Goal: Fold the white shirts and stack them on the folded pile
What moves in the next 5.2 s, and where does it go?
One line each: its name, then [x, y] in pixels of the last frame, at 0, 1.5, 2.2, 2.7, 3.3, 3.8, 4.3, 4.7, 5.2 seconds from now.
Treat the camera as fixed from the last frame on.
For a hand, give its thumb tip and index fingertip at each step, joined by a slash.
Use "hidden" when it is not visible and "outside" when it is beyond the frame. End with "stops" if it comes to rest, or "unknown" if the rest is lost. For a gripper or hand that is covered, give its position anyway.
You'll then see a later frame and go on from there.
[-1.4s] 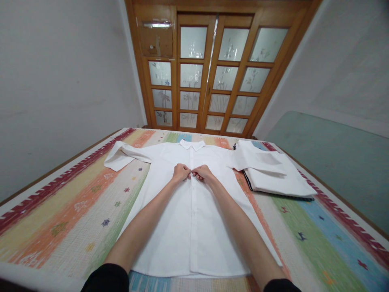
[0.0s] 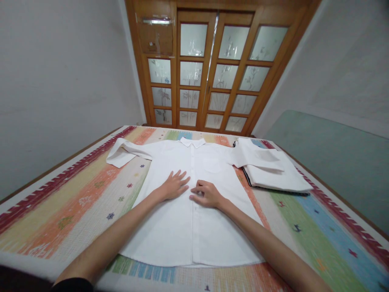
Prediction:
left hand: [187, 187]/[190, 179] [191, 186]/[193, 189] [191, 187]/[192, 188] [191, 186]/[192, 192] [195, 185]/[192, 188] [192, 188]/[192, 191] stops
right hand: [191, 196]/[192, 192] [197, 187]/[197, 190] stops

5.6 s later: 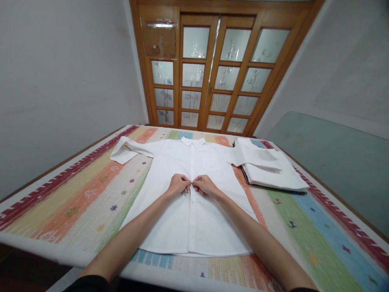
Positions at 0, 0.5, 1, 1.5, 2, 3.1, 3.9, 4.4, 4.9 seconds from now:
left hand: [190, 184]/[190, 185] [190, 182]/[188, 177] [173, 178]/[170, 169] [181, 183]/[182, 174] [186, 198]/[191, 195] [189, 206]/[192, 207] [190, 206]/[190, 201] [190, 203]/[191, 206] [195, 203]/[193, 207]
right hand: [193, 184]/[194, 187] [194, 183]/[194, 185] [203, 188]/[205, 177] [215, 251]/[203, 226] [191, 209]/[196, 211] [195, 206]/[195, 209] [195, 205]/[194, 207] [193, 207]/[193, 207] [197, 204]/[194, 207]

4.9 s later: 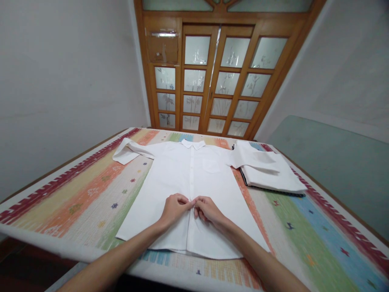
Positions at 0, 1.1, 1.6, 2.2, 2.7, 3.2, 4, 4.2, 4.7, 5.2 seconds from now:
left hand: [193, 202]/[191, 207] [189, 205]/[190, 209] [188, 205]/[190, 206] [187, 204]/[189, 207] [187, 206]/[188, 208] [187, 206]/[189, 208] [188, 205]/[190, 208] [187, 205]/[189, 208] [188, 207]/[188, 214] [176, 190]/[176, 192]

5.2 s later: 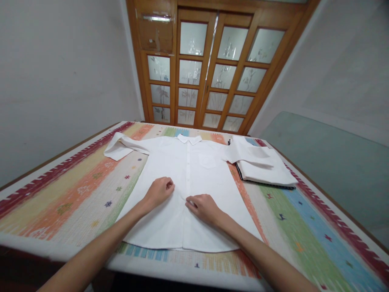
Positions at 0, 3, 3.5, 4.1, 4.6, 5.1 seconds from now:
left hand: [173, 186]/[173, 188] [147, 133]/[145, 130] unknown
right hand: [188, 204]/[187, 205] [174, 183]/[172, 171] [184, 159]/[184, 158] [183, 147]/[184, 153] [183, 157]/[189, 149] [204, 148]/[200, 150]

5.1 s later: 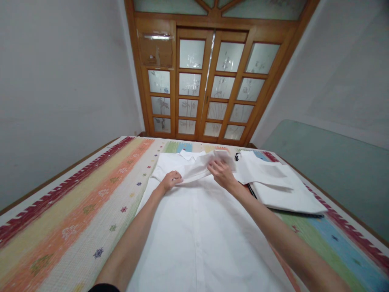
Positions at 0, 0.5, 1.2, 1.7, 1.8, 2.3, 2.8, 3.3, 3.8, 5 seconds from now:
white button-up shirt: [194, 214] [194, 210] [195, 208] [194, 207] [194, 207] [194, 206] [194, 205] [194, 206] [194, 207] [193, 211]
left hand: [179, 179]/[179, 183] [171, 162]/[174, 162] [166, 155]/[165, 156] [163, 160]/[161, 156] [162, 159]/[158, 157] [156, 154]/[155, 155] [155, 156]/[155, 153] [173, 163]/[169, 159] [157, 162]/[156, 159] [151, 178]/[156, 177]
right hand: [213, 170]/[207, 172] [223, 180]/[223, 176] [230, 166]/[230, 167] [229, 169]/[229, 162] [230, 169]/[229, 162] [229, 171]/[227, 165] [229, 168]/[226, 165] [202, 175]/[204, 168] [210, 174]/[212, 168] [213, 175]/[214, 169]

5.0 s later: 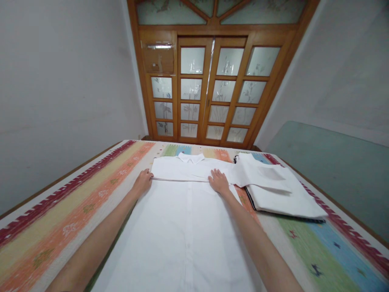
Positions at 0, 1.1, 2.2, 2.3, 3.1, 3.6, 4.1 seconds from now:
left hand: [149, 179]/[154, 179] [197, 185]/[198, 179] [198, 179]/[202, 170] [200, 178]/[205, 173] [161, 166]/[157, 163] [155, 170]/[148, 165] [155, 171]/[156, 165]
right hand: [210, 177]/[212, 171] [260, 176]/[268, 172] [191, 189]/[190, 185] [190, 190]/[189, 183] [186, 191]/[185, 184] [213, 172]/[218, 168] [220, 162]/[218, 160]

